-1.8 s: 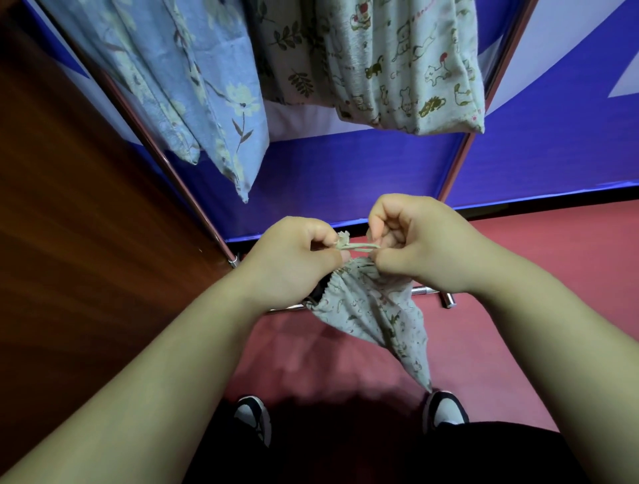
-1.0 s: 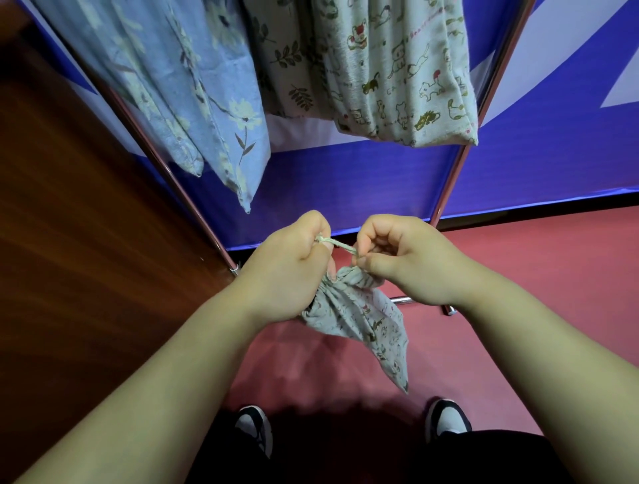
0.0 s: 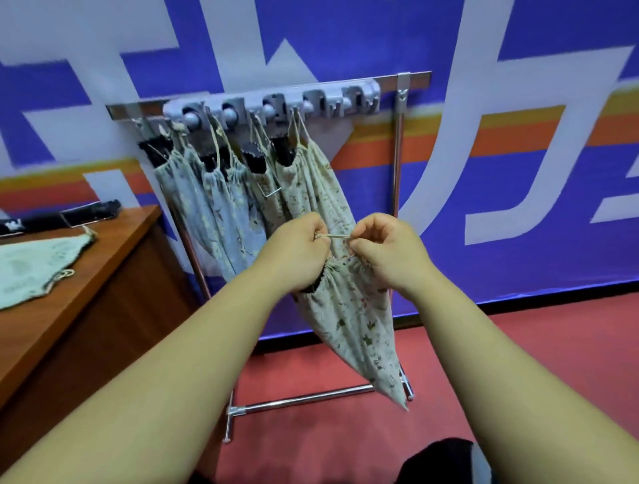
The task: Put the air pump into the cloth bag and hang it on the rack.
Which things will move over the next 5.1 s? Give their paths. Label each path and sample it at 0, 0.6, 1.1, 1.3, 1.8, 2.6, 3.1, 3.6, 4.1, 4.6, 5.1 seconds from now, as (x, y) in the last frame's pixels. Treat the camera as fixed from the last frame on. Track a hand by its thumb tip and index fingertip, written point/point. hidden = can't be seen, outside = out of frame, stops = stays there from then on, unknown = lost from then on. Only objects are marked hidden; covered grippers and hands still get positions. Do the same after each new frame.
cream cartoon-print drawstring bag with pump inside: (354, 319) (403, 216) (353, 165) (346, 172) (347, 179) (343, 171) (357, 180) (337, 184) (335, 189) (338, 187) (349, 180)
leaf-print drawstring bag with pump inside: (270, 205) (270, 205) (270, 205) (270, 205) (270, 205) (270, 205) (270, 205) (270, 205) (270, 205) (267, 198) (261, 219)
left hand: (323, 235)/(325, 244) (357, 132)/(357, 141) (318, 87)/(323, 93) (318, 100)/(319, 102) (326, 122)/(319, 105) (327, 212)/(298, 169) (319, 207)/(293, 166) (322, 225)/(301, 178) (299, 240)/(292, 209) (283, 234)/(274, 214) (234, 234)/(243, 229)
right hand: (355, 245)/(354, 240) (386, 137)/(382, 131) (350, 96)/(347, 94) (350, 111)/(347, 112) (348, 141)/(350, 138) (343, 199)/(356, 188) (377, 205)/(381, 204) (342, 232)/(338, 212) (330, 243)/(335, 208) (329, 236)/(316, 205) (346, 222)/(337, 200)

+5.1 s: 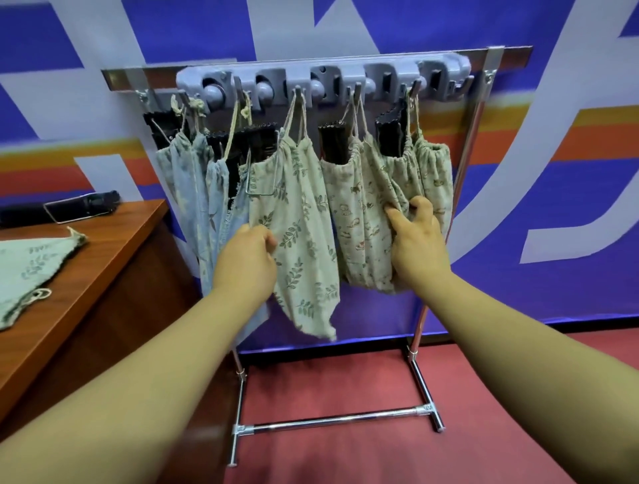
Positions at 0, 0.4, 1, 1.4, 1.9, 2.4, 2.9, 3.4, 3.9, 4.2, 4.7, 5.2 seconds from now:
cream cartoon-print drawstring bag with pump inside: (419, 190) (407, 219) stops
leaf-print drawstring bag with pump inside: (300, 234) (306, 227) (323, 221) stops
small metal inflation needle: hidden hidden hidden hidden hidden outside outside outside outside outside (37, 216) (81, 194)
left hand: (262, 249)/(273, 244) (272, 253)/(282, 248) (237, 294)/(235, 260) outside outside outside outside outside outside outside outside (61, 205)/(58, 194)
right hand: (401, 239)/(392, 210) (354, 253)/(350, 217) (273, 292)/(276, 247) (6, 375)/(30, 329) outside outside outside outside outside outside (47, 221)/(36, 202) (95, 194)/(72, 183)

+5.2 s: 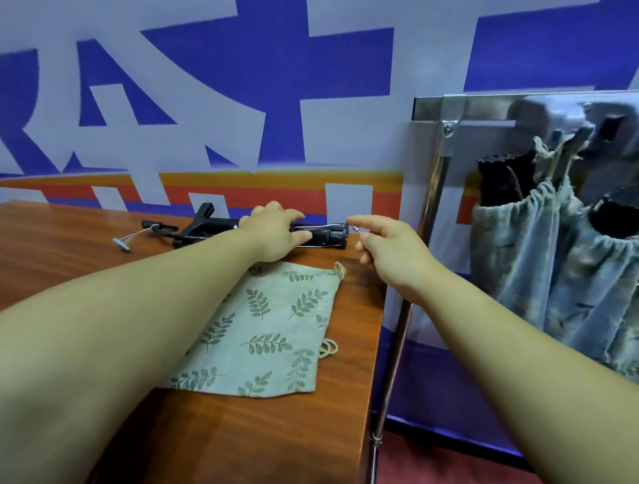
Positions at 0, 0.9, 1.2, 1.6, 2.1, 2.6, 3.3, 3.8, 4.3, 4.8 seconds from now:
black T-handle air pump: (268, 233) (255, 181) (260, 168) (310, 175) (414, 177) outside (611, 285) outside (599, 385) (543, 332)
small metal inflation needle: (356, 230) (386, 225) (400, 223) (488, 228) outside hidden hidden hidden hidden hidden
left hand: (311, 232)/(302, 218) (279, 191)/(284, 181) (284, 185)/(295, 170) (352, 212)/(377, 176) (542, 264)/(547, 180) (609, 217)/(503, 128) outside outside outside/(612, 229) (511, 285)/(516, 193)
right hand: (369, 232)/(348, 216) (372, 203)/(363, 216) (389, 178)/(376, 205) (423, 174)/(418, 206) outside unknown

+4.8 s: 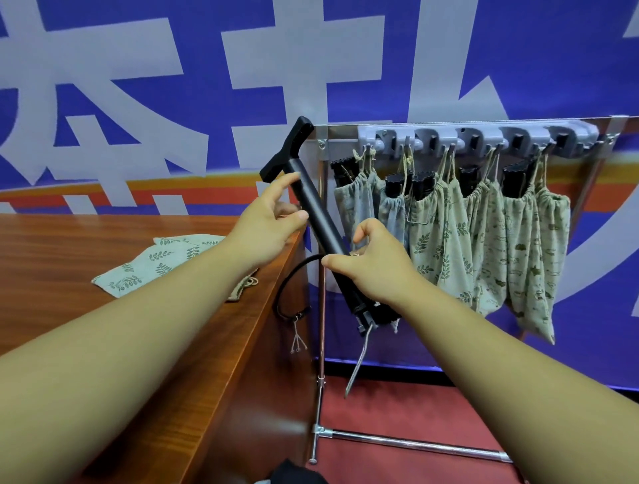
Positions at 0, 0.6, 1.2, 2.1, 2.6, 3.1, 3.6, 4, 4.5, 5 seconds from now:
pale green leaf-print cloth bag: (165, 264) (196, 266) (388, 324) (433, 394) (402, 448) (392, 430) (385, 434) (388, 443) (398, 436) (398, 430)
black T-handle air pump: (326, 232) (332, 233) (478, 234) (570, 245) (531, 328) (506, 342) (493, 364) (521, 355) (510, 369) (514, 383)
left hand: (304, 210)/(302, 175) (269, 260)/(273, 253) (413, 256)/(425, 256) (419, 310)/(424, 304) (390, 386)/(395, 379) (370, 409)/(370, 390) (373, 417)/(373, 387) (374, 443)/(378, 406) (377, 433)/(386, 398) (385, 423)/(385, 380)
right hand: (323, 256)/(357, 242) (332, 251)/(340, 225) (477, 257)/(485, 217) (569, 273)/(580, 221) (539, 358)/(539, 314) (517, 373)/(514, 332) (509, 401)/(500, 356) (542, 397)/(530, 348) (531, 407)/(518, 361) (536, 418)/(516, 373)

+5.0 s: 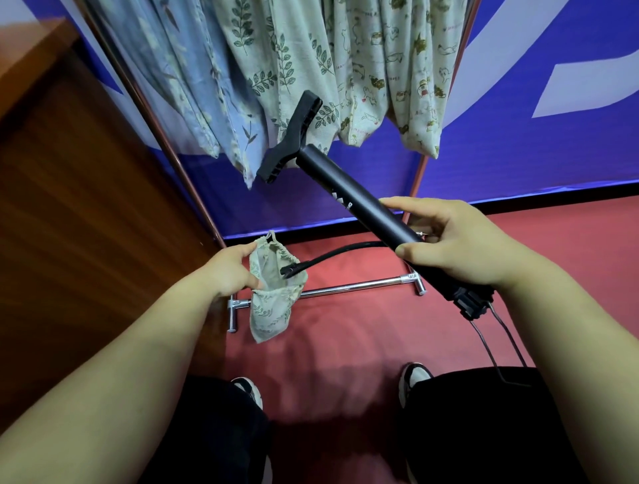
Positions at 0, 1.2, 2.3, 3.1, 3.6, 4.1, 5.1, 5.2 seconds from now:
pale green leaf-print cloth bag: (274, 294) (294, 278) (371, 316) (346, 296) (345, 292) (337, 283) stops
black T-handle air pump: (374, 215) (356, 287) (318, 239) (313, 221) (306, 216) (297, 216) (300, 222) (305, 221)
small metal inflation needle: hidden hidden (365, 253) (343, 257) hidden hidden hidden hidden
left hand: (260, 291)/(262, 245) (294, 268)/(303, 218) (336, 268)/(334, 257) (331, 250)/(327, 234) (324, 247)/(323, 228) (312, 245)/(313, 228) (313, 252)/(316, 234) (315, 253)/(320, 235)
right hand: (396, 251)/(377, 201) (376, 302)/(346, 273) (375, 254)/(366, 256) (353, 254)/(348, 255) (362, 271)/(355, 256) (372, 263)/(366, 246) (357, 239)/(357, 232) (351, 238)/(350, 229)

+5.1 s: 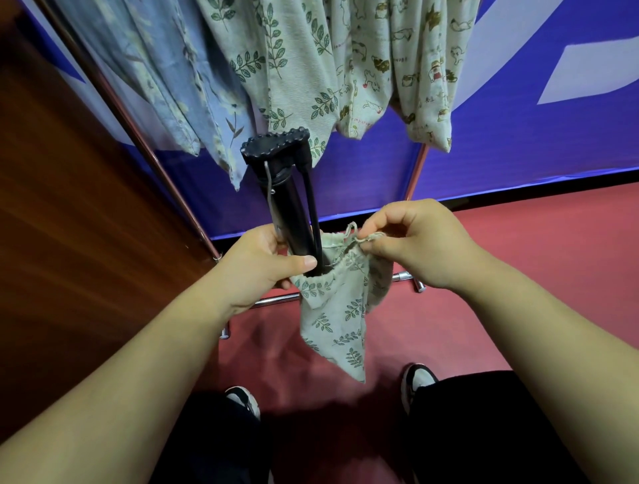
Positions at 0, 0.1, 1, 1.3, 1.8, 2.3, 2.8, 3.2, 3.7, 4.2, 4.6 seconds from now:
pale green leaf-print cloth bag: (341, 299) (343, 301) (364, 305) (349, 314) (339, 293) (330, 312) (339, 301) (305, 294) (309, 319) (301, 292) (298, 317)
black T-handle air pump: (297, 228) (302, 227) (349, 243) (354, 252) (354, 252) (338, 253) (361, 243) (345, 246) (356, 264) (355, 261) (352, 281)
left hand: (313, 262)/(315, 240) (315, 264)/(319, 241) (320, 260)/(324, 241) (321, 258)/(332, 245) (316, 239)/(326, 249) (308, 234)/(319, 243) (310, 250)/(314, 232) (308, 241)/(292, 230) (297, 269)/(311, 260) (274, 246)/(288, 231) (279, 252)/(300, 240)
right hand: (363, 247)/(363, 240) (355, 246)/(355, 237) (370, 219)/(379, 206) (370, 224)/(370, 202) (359, 208)/(346, 201) (319, 237)/(318, 203) (348, 220)/(355, 202) (355, 229)/(347, 206) (342, 247)/(351, 240) (360, 255)/(347, 232) (357, 271)/(344, 254)

